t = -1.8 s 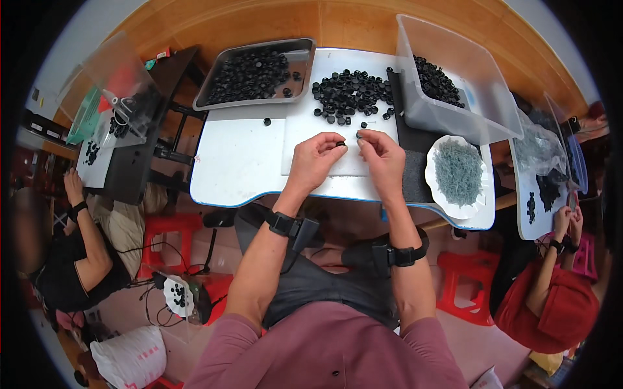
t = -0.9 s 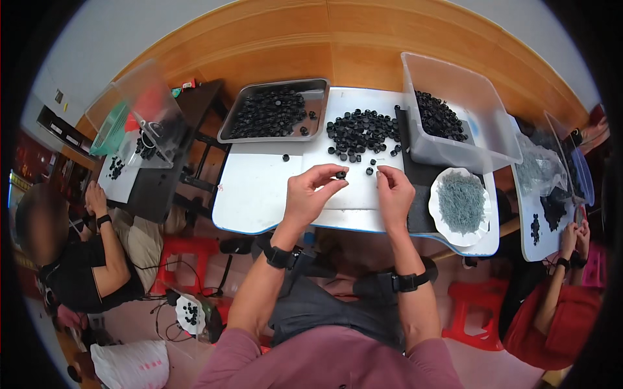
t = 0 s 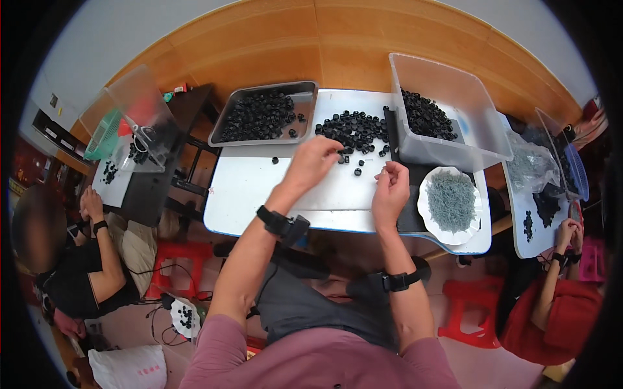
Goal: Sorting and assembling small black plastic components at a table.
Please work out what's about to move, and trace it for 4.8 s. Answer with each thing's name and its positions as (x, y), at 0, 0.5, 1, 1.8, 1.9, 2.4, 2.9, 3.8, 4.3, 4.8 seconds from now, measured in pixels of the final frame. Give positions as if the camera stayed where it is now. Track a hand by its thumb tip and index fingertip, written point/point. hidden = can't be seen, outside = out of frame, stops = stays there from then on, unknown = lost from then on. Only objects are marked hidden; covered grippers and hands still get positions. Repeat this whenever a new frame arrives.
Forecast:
small black plastic insert: (361, 162) (361, 162) (361, 162) (361, 162) (361, 162) (361, 162) (355, 169) (343, 181) (345, 183) (346, 178)
thin grey-green plastic pin: hidden hidden hidden (365, 171) (365, 170) (370, 167) (368, 166) (349, 181) stops
left hand: (337, 158)/(339, 147) (369, 162)/(366, 154) (373, 163)/(371, 163) (360, 174)/(359, 166) (360, 175)/(360, 166) (359, 179)/(355, 166) (354, 163)/(360, 159) (344, 186)/(345, 170) stops
right hand: (385, 171)/(387, 165) (381, 170)/(384, 164) (380, 168)/(381, 161) (366, 172)/(366, 170) (366, 172)/(365, 170) (375, 168)/(374, 168) (374, 169)/(373, 168) (352, 182)/(354, 180) stops

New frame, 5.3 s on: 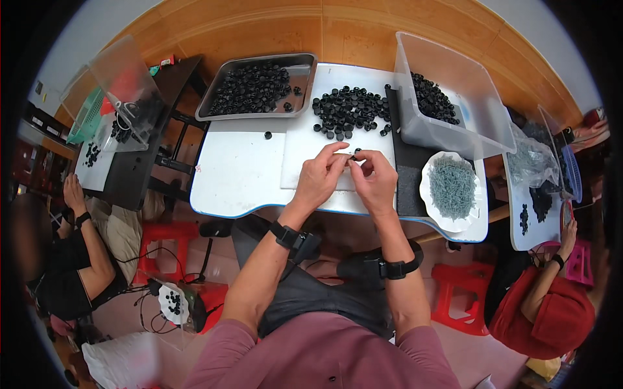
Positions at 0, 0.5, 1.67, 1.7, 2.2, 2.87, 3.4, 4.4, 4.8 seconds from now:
small black plastic insert: (350, 158) (350, 157) (348, 158) (348, 158) (377, 147) (356, 152) hidden hidden hidden
right hand: (352, 162)/(358, 156) (352, 162)/(354, 153) (352, 162)/(352, 154) (352, 162)/(351, 154) (375, 151)/(379, 145) (360, 156)/(361, 148) (358, 158)/(360, 150) (357, 154)/(354, 151) (355, 156)/(353, 154)

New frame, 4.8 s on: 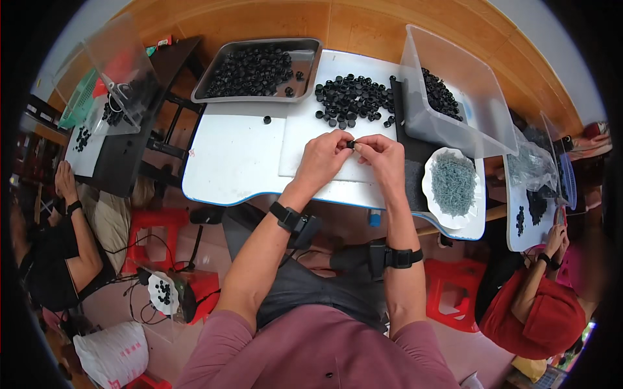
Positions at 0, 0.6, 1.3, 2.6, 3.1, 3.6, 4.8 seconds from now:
left hand: (350, 150)/(350, 137) (352, 152)/(350, 138) (351, 149)/(349, 141) (291, 78)/(281, 56) (343, 120)/(345, 114) (341, 116)/(342, 112) (344, 148)/(343, 139)
right hand: (357, 146)/(355, 144) (358, 148)/(354, 143) (370, 141)/(364, 141) (363, 144)/(363, 143) (362, 143)/(361, 143) (361, 143)/(360, 143) (463, 181)/(465, 176)

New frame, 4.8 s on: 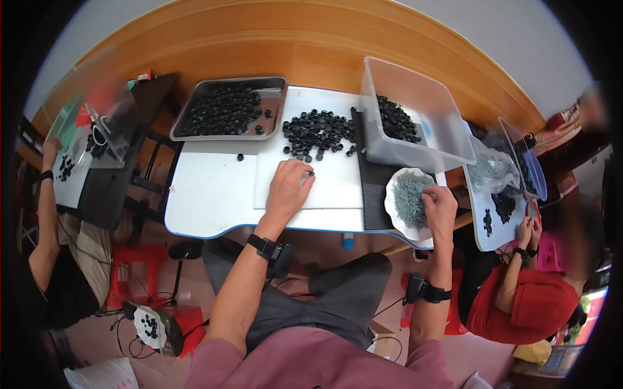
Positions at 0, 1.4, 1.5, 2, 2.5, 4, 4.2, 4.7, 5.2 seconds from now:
small black plastic insert: (311, 174) (304, 163) (301, 163) (314, 174) (315, 176) (310, 170) (312, 173) (315, 174) (327, 170)
thin grey-green plastic pin: hidden (334, 174) (331, 173) (324, 172) (320, 175) hidden (317, 176) hidden hidden
left hand: (311, 179)/(310, 171) (307, 170)/(303, 161) (304, 168)/(300, 160) (316, 179)/(314, 169) (315, 181)/(313, 170) (309, 174)/(308, 166) (310, 178)/(309, 169) (310, 179)/(310, 171) (288, 164)/(285, 153)
right hand: (426, 196)/(427, 190) (346, 175)/(344, 171) (340, 174)/(337, 170) (327, 171)/(323, 167) (322, 173)/(323, 170) (322, 178)/(320, 168) (320, 179)/(319, 171) (317, 181)/(317, 173) (325, 175)/(327, 168)

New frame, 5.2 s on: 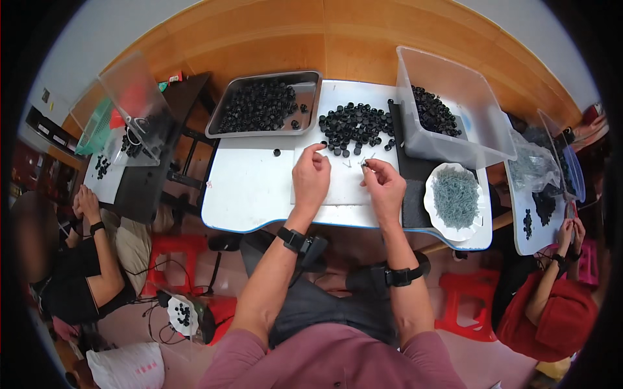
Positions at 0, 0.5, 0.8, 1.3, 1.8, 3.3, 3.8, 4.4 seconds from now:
black plastic cap: (323, 144) (325, 151) (346, 166) (350, 169) (350, 169) (346, 170) stops
left hand: (326, 158)/(322, 148) (328, 157)/(320, 148) (346, 172)/(343, 159) (349, 174)/(347, 163) (349, 174)/(346, 164) (346, 176)/(345, 163) (347, 177)/(345, 167) (345, 176)/(344, 168)
right hand: (363, 170)/(365, 162) (362, 169)/(364, 161) (357, 172)/(359, 163) (356, 172)/(358, 163) (358, 172)/(356, 165) (355, 174)/(351, 168) (354, 177)/(348, 170) (363, 170)/(358, 164)

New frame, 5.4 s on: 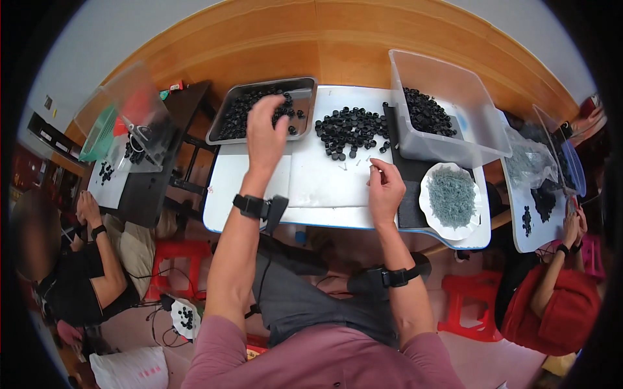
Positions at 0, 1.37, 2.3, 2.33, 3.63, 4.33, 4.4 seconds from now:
small black plastic insert: hidden (344, 170) (353, 176) (354, 176) (363, 171) stops
left hand: (284, 115)/(281, 101) (340, 174)/(338, 163) (344, 182)/(345, 174) (343, 180)/(344, 172) (338, 168)/(336, 170) (346, 171)/(347, 165) (348, 170)/(348, 164)
right hand: (374, 168)/(372, 161) (352, 173)/(352, 165) (352, 181)/(354, 178) (353, 180)/(355, 177) (365, 173)/(366, 167) stops

